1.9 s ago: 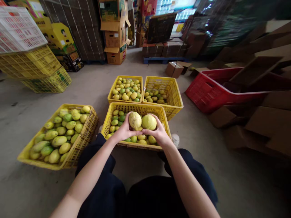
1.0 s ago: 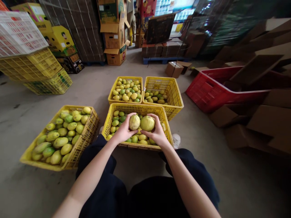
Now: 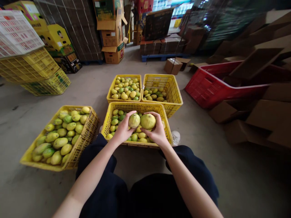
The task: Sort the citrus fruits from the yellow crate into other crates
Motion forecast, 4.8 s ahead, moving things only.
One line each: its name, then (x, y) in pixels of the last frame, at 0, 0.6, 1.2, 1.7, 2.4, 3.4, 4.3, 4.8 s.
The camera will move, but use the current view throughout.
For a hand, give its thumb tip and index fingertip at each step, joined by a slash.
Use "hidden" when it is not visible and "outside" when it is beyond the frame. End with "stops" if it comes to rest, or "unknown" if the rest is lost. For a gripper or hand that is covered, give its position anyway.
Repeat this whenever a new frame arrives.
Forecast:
round pale yellow lemon: (134, 121) (134, 120) (134, 120) (133, 121) (134, 122) (130, 124) (130, 123) (128, 122)
plump yellow-green lemon: (148, 121) (148, 121) (148, 121) (147, 122) (147, 123) (147, 123) (146, 128) (146, 129)
left hand: (137, 126)/(136, 112) (139, 124)/(135, 113) (139, 123)/(136, 113) (138, 122)/(136, 115) (140, 126)/(138, 117) (129, 113)/(132, 118) (126, 117)/(131, 117) (125, 119)/(130, 115)
right hand: (140, 127)/(148, 114) (139, 128)/(148, 114) (139, 128)/(148, 115) (138, 130)/(146, 116) (139, 130)/(146, 116) (149, 117)/(150, 117) (148, 124)/(144, 121) (147, 124)/(143, 122)

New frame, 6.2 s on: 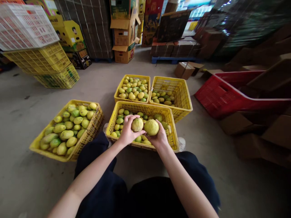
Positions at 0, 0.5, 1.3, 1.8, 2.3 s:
round pale yellow lemon: (137, 125) (134, 125) (129, 127) (133, 122) (133, 121)
plump yellow-green lemon: (151, 127) (147, 126) (142, 130) (144, 122) (145, 124)
left hand: (144, 131)/(139, 117) (132, 114)/(138, 113) (126, 113)/(133, 113) (129, 116)/(134, 115) (127, 114)/(135, 113)
right hand: (154, 120)/(149, 121) (147, 117)/(146, 119) (141, 120)/(137, 121) (148, 117)/(146, 118) (150, 118)/(146, 118)

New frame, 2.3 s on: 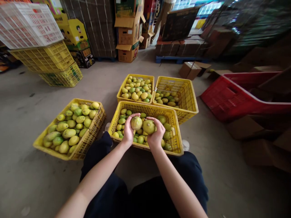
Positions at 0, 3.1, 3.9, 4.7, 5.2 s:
left hand: (130, 115)/(138, 114) (131, 149)/(130, 145) (131, 144)/(132, 140) (130, 147)/(130, 143) (129, 147)/(129, 142)
right hand: (154, 120)/(150, 120) (167, 124)/(164, 124) (147, 120)/(149, 120) (146, 125)/(147, 121) (147, 124)/(147, 121)

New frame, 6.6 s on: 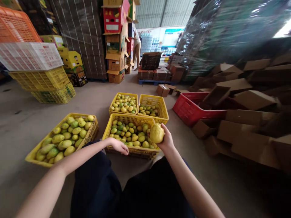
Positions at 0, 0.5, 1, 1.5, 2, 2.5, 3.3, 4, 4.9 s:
large bumpy yellow citron: (157, 134) (156, 123) (155, 122) (143, 122) (135, 121) (135, 120) (135, 117) (135, 123) (141, 120)
small smooth yellow lemon: (135, 138) (137, 137) (139, 137) (125, 121) (127, 127) (126, 127) (127, 125) stops
right hand: (160, 125)/(158, 126) (159, 117)/(157, 117) (158, 115)/(155, 116) (146, 117)/(145, 117) (138, 114)/(136, 116) (135, 115)/(134, 115) (131, 118)/(133, 113) (137, 118)/(135, 118) (142, 118)/(139, 115)

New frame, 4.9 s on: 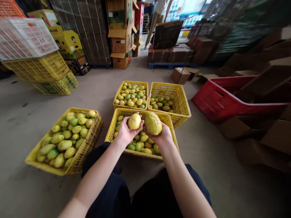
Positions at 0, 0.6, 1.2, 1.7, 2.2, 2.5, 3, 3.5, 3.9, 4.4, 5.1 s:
large bumpy yellow citron: (153, 124) (151, 123) (148, 125) (150, 125) (156, 127) (152, 135) (155, 125) (156, 123) (155, 123) (151, 125) (151, 125)
small smooth yellow lemon: (134, 122) (130, 124) (130, 123) (129, 124) (129, 128) (129, 126) (130, 120) (132, 120) (133, 123) (131, 122) (136, 121)
left hand: (132, 117)/(137, 111) (129, 119)/(136, 114) (125, 118)/(128, 114) (128, 115)/(132, 114) (130, 113)/(131, 121) (128, 113)/(128, 116) (126, 112)/(131, 111) (130, 116)/(137, 114) (129, 117)/(135, 114) (128, 116)/(134, 116) (137, 117)/(137, 116)
right hand: (155, 120)/(151, 116) (154, 120)/(149, 117) (153, 120)/(150, 119) (154, 119)/(148, 117) (165, 117)/(152, 114) (161, 132)/(144, 123) (161, 115)/(151, 111) (164, 113)/(153, 111) (161, 113)/(153, 111) (154, 118)/(151, 118) (155, 118)/(151, 118)

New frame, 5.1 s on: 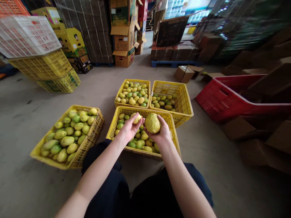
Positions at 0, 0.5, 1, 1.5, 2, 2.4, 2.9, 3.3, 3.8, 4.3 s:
large bumpy yellow citron: (152, 123) (152, 123) (153, 122) (154, 123) (156, 124) (155, 123) (148, 124) (147, 125) (145, 124) (148, 125)
small smooth yellow lemon: (137, 119) (137, 117) (138, 117) (141, 119) (140, 119) (133, 120) (134, 122) (132, 123) (132, 121) (135, 123)
left hand: (138, 114)/(138, 114) (143, 117)/(140, 115) (151, 124)/(138, 108) (152, 127)/(140, 108) (150, 125)/(139, 109) (129, 110)/(133, 112) (127, 109)/(138, 110) (128, 109)/(139, 114) (128, 110)/(137, 110) (136, 112)/(139, 111)
right hand: (156, 115)/(153, 116) (156, 116)/(153, 117) (156, 114)/(154, 115) (158, 114)/(155, 115) (159, 115)/(156, 116) (160, 113)/(155, 114) (150, 116)/(147, 115) (149, 118)/(148, 120) (153, 112)/(146, 117) (154, 111)/(148, 115)

